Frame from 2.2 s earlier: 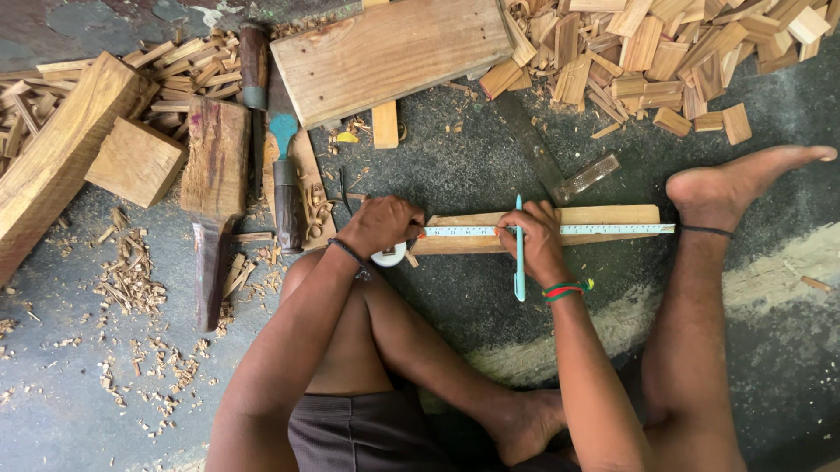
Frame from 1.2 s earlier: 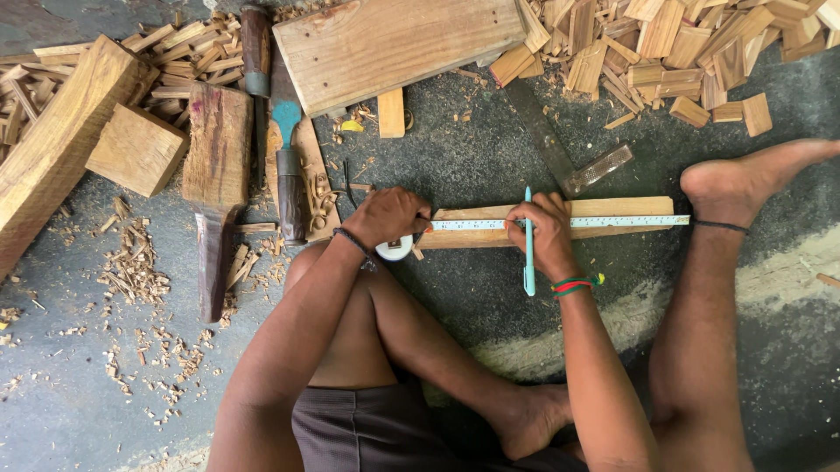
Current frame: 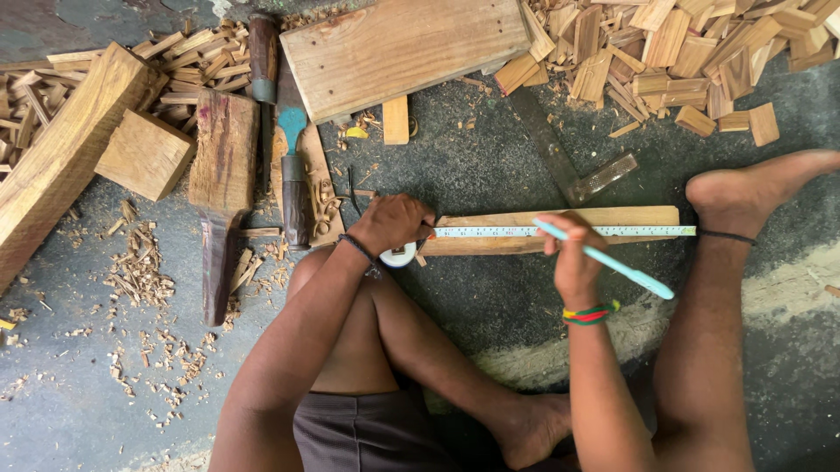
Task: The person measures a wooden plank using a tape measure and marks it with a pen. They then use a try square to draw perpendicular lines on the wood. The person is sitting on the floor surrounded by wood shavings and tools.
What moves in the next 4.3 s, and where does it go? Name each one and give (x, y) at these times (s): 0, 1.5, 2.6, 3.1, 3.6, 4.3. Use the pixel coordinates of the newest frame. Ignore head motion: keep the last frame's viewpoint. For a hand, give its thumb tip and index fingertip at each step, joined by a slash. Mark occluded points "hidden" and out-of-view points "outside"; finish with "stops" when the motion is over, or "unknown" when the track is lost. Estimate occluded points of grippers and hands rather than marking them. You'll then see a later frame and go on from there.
turquoise pen: (604, 258) (546, 251) (543, 248) stops
right hand: (575, 230)/(540, 218) (499, 241)/(498, 232) stops

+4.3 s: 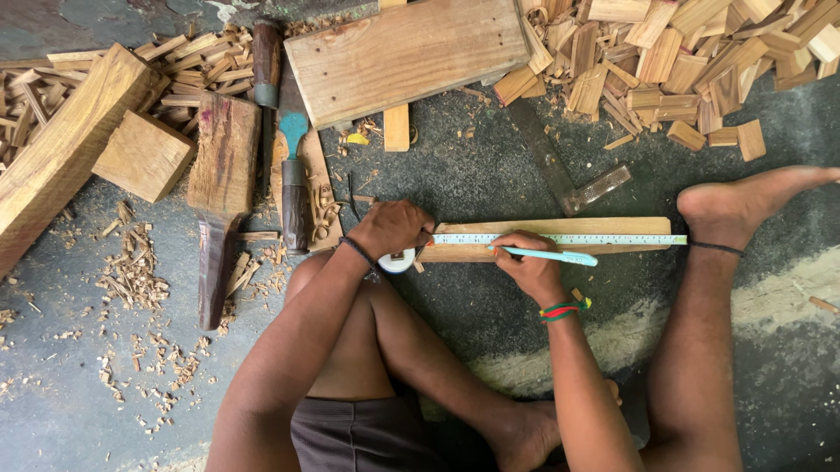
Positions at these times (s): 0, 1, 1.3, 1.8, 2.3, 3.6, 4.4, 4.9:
white tape measure: (396, 258) (396, 256) (393, 256) (341, 393) (245, 428) (224, 424) stops
turquoise pen: (543, 254) (560, 255) (668, 324) (637, 422) (651, 457) (501, 322) (568, 220) (688, 344)
wooden plank with an angled end: (546, 239) (546, 239) (546, 239) (546, 239) (546, 239) (479, 288) (495, 288) (506, 312)
metal try square: (558, 181) (558, 181) (558, 181) (558, 181) (558, 181) (558, 181) (558, 194) (637, 322)
left hand: (431, 241)/(423, 235) (428, 237)/(422, 233) (421, 223)/(420, 222) (375, 346)/(376, 301) (261, 385)/(243, 355) (328, 381)/(318, 374) (500, 323)/(504, 267) (526, 372)/(532, 309)
right hand: (497, 249)/(495, 242) (505, 247)/(504, 240) (645, 283)/(634, 257) (631, 378)/(622, 360) (650, 416)/(641, 397) (478, 315)/(505, 294) (552, 228)/(579, 209) (648, 324)/(634, 324)

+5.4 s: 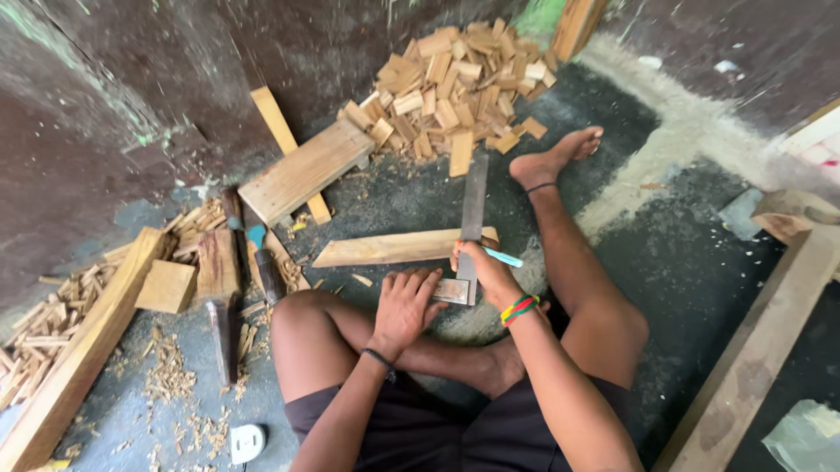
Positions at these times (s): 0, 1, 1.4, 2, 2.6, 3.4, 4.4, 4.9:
turquoise pen: (496, 254) (526, 145) (587, 139) (584, 253) (544, 260) (503, 254) (503, 255) (528, 254)
metal try square: (469, 256) (391, 232) (390, 208) (450, 255) (462, 241) (475, 232) stops
left hand: (438, 303)/(438, 267) (389, 264)/(387, 262) (375, 248)/(374, 249) (428, 237)/(415, 237) (451, 233)/(444, 228) (460, 237)/(462, 226) (462, 263)/(466, 234) (463, 268)/(467, 236)
right hand: (459, 241)/(455, 249) (514, 123)/(517, 126) (599, 131)/(584, 130) (588, 249)/(578, 244) (538, 252)/(539, 248) (494, 250)/(498, 242) (492, 249)/(498, 245) (520, 248)/(524, 241)

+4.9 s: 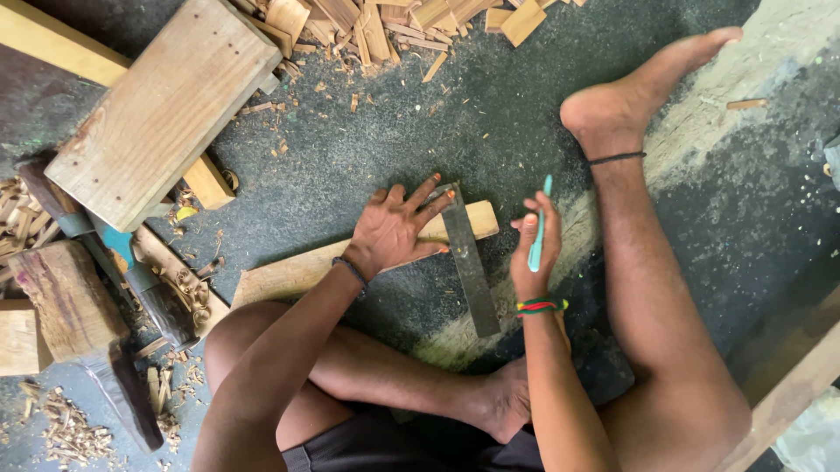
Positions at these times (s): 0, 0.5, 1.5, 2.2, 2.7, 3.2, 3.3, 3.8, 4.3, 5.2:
turquoise pen: (541, 224) (499, 224) (501, 226) (553, 223) (558, 240) (536, 238) (531, 241) (528, 241) (520, 244) (519, 245)
left hand: (444, 250)/(449, 195) (445, 248)/(450, 193) (422, 229)/(437, 204) stops
right hand: (529, 217)/(536, 197) (460, 228)/(487, 201) (465, 232)/(489, 205) (557, 216)/(552, 188) (531, 214)/(525, 217) (510, 214)/(511, 201) (506, 216)/(506, 206) (501, 220)/(499, 209) (494, 222)/(492, 213) (491, 225)/(490, 213)

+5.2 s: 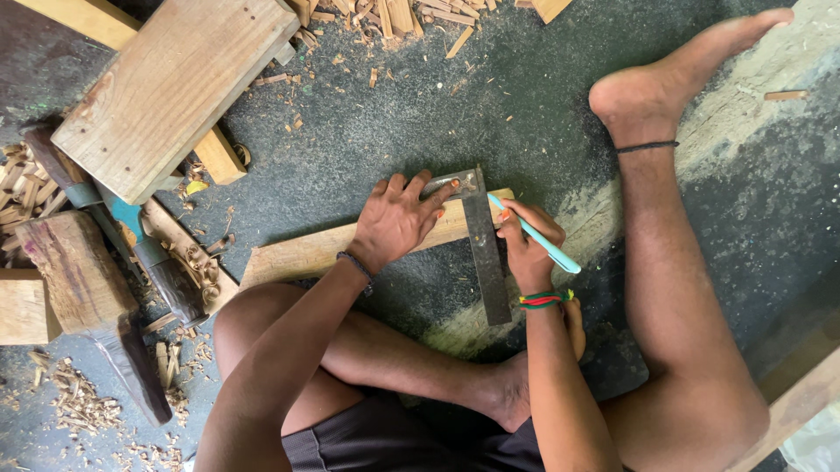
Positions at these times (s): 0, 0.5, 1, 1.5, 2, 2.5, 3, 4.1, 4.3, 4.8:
turquoise pen: (534, 233) (541, 235) (541, 237) (541, 237) (541, 236) (538, 238) (540, 242) (541, 247) (546, 243) (550, 244)
right hand: (506, 211)/(505, 199) (514, 212)/(511, 204) (513, 213)/(511, 205) (512, 213)/(510, 205) (514, 212)/(510, 206) (513, 215)/(508, 207) (513, 216)/(510, 213) (516, 221)/(509, 215) (519, 215)/(512, 214) (526, 216)/(520, 211)

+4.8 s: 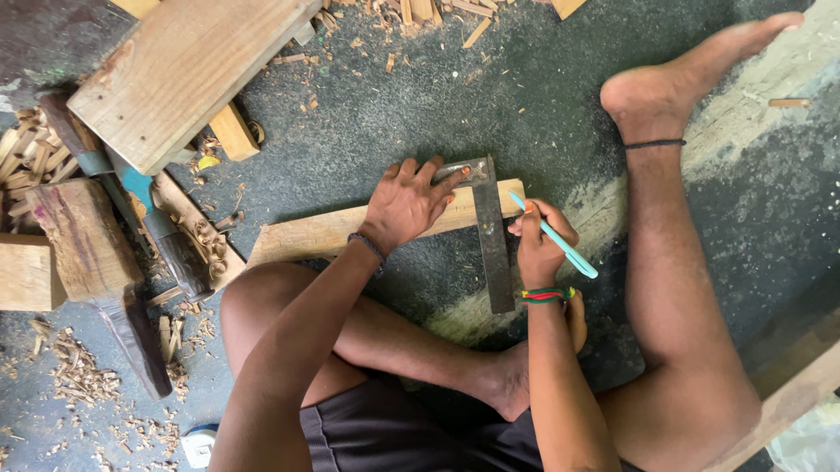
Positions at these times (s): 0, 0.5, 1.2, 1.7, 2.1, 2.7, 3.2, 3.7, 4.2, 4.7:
turquoise pen: (553, 235) (542, 231) (544, 234) (548, 241) (545, 247) (560, 241) (570, 231) (530, 198) stops
metal try square: (488, 210) (490, 208) (489, 210) (490, 207) (489, 208) (488, 210) (492, 208) (487, 207) (444, 216) (440, 212)
left hand: (447, 199)/(465, 170) (448, 197)/(466, 169) (448, 198)/(466, 170) (449, 196)/(464, 168) (449, 196)/(465, 168) (448, 196)/(464, 166) (449, 194)/(466, 168) (442, 189)/(458, 166) (397, 199)/(416, 174) (393, 200)/(408, 177)
right hand: (531, 207)/(525, 202) (517, 204)/(514, 197) (521, 204)/(516, 199) (524, 216)/(521, 210) (524, 222)/(520, 216) (533, 220)/(528, 219) (567, 198)/(557, 187) (507, 179)/(520, 162) (506, 178)/(518, 173) (511, 173)/(523, 168)

